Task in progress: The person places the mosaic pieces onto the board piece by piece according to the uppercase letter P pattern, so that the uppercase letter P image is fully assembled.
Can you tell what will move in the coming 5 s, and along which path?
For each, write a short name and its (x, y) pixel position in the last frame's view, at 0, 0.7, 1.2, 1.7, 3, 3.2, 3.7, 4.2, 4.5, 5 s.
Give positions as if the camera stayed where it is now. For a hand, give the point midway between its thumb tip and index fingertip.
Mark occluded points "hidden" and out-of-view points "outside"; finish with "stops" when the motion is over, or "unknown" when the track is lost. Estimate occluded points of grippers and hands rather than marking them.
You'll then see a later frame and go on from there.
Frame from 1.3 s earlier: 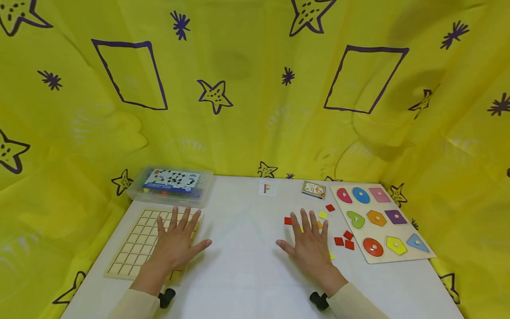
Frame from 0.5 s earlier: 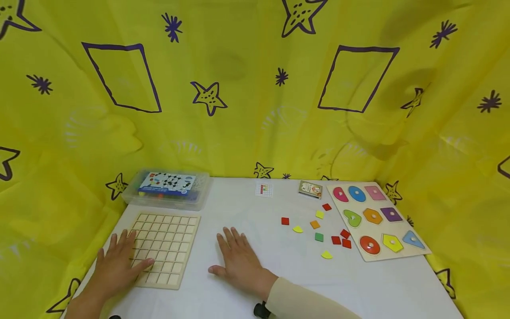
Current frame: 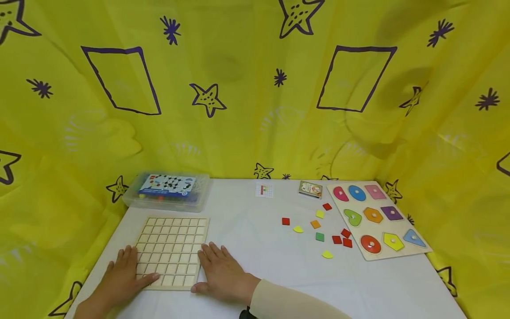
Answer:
wooden grid board: (169, 253) (236, 244) (253, 239) stops
yellow rounded mosaic piece: (328, 254) (328, 254) (328, 254) (328, 254) (328, 254) (326, 254) (325, 252) (326, 251) (325, 250) (321, 236)
left hand: (149, 261) (229, 252) (242, 250) (224, 254) unknown
right hand: (198, 270) (266, 267) (282, 261) (282, 261) (333, 252) (331, 255) (329, 253) (329, 252) (329, 252) (325, 237)

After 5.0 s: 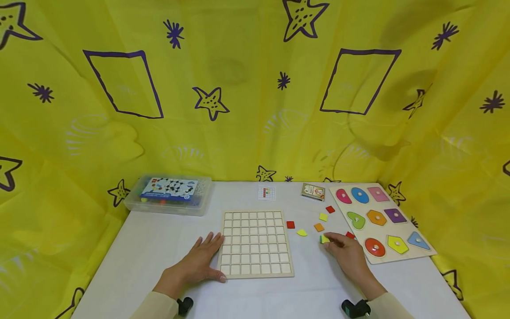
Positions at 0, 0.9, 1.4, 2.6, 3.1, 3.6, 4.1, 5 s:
yellow rounded mosaic piece: (325, 239) (272, 216) (263, 220) stops
right hand: (329, 240) (275, 218) (265, 220) (264, 223) (265, 220) (283, 215) (321, 222) (321, 229)

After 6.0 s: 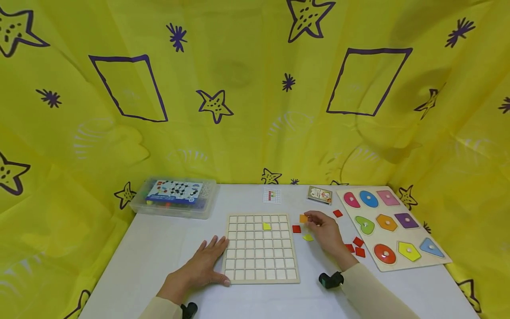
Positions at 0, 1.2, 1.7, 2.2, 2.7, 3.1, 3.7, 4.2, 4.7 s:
orange square mosaic piece: (304, 219) (263, 218) (260, 222) (259, 225) stops
right hand: (310, 219) (269, 219) (266, 223) (264, 226) (263, 227) (264, 226) (279, 220) (301, 222) (302, 226)

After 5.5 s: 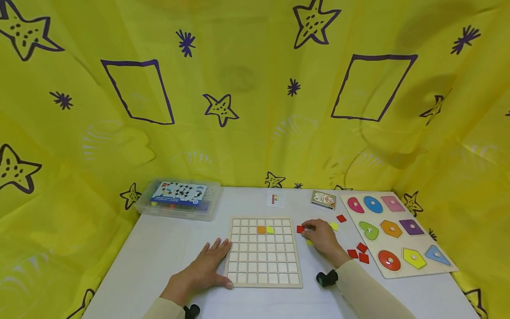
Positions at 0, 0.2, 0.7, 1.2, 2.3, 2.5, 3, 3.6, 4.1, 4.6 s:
red square mosaic piece: (300, 229) (301, 227) (299, 222) (283, 222) (257, 222) (257, 223) (254, 228) stops
right hand: (306, 230) (307, 229) (305, 223) (289, 223) (262, 224) (261, 225) (258, 229) (258, 231) (259, 227) (263, 225)

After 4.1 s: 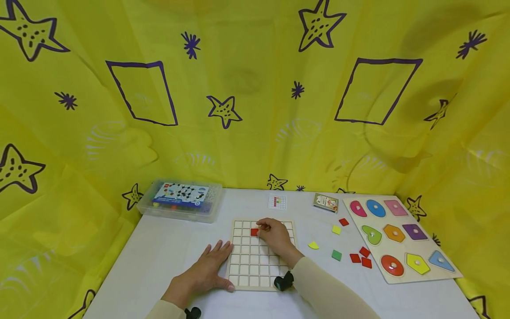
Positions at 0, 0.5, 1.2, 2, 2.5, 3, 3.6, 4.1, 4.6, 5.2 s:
red square mosaic piece: (343, 222) (343, 222) (343, 222) (343, 221) (345, 226) (346, 227) (346, 220) (335, 219) (321, 219) (295, 222)
right hand: (260, 230) (265, 228) (306, 224) (349, 221) (350, 225) (352, 229) (351, 223) (342, 220) (327, 219) (300, 223)

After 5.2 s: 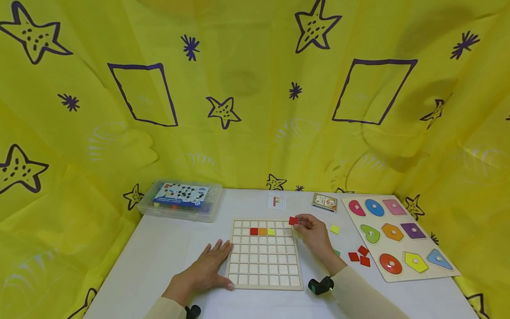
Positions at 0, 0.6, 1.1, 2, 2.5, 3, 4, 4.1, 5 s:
red square mosaic piece: (293, 221) (267, 225) (259, 232) (254, 239) stops
right hand: (299, 222) (272, 227) (263, 234) (259, 240) (259, 241) (258, 238) (292, 230) (297, 230) (361, 253)

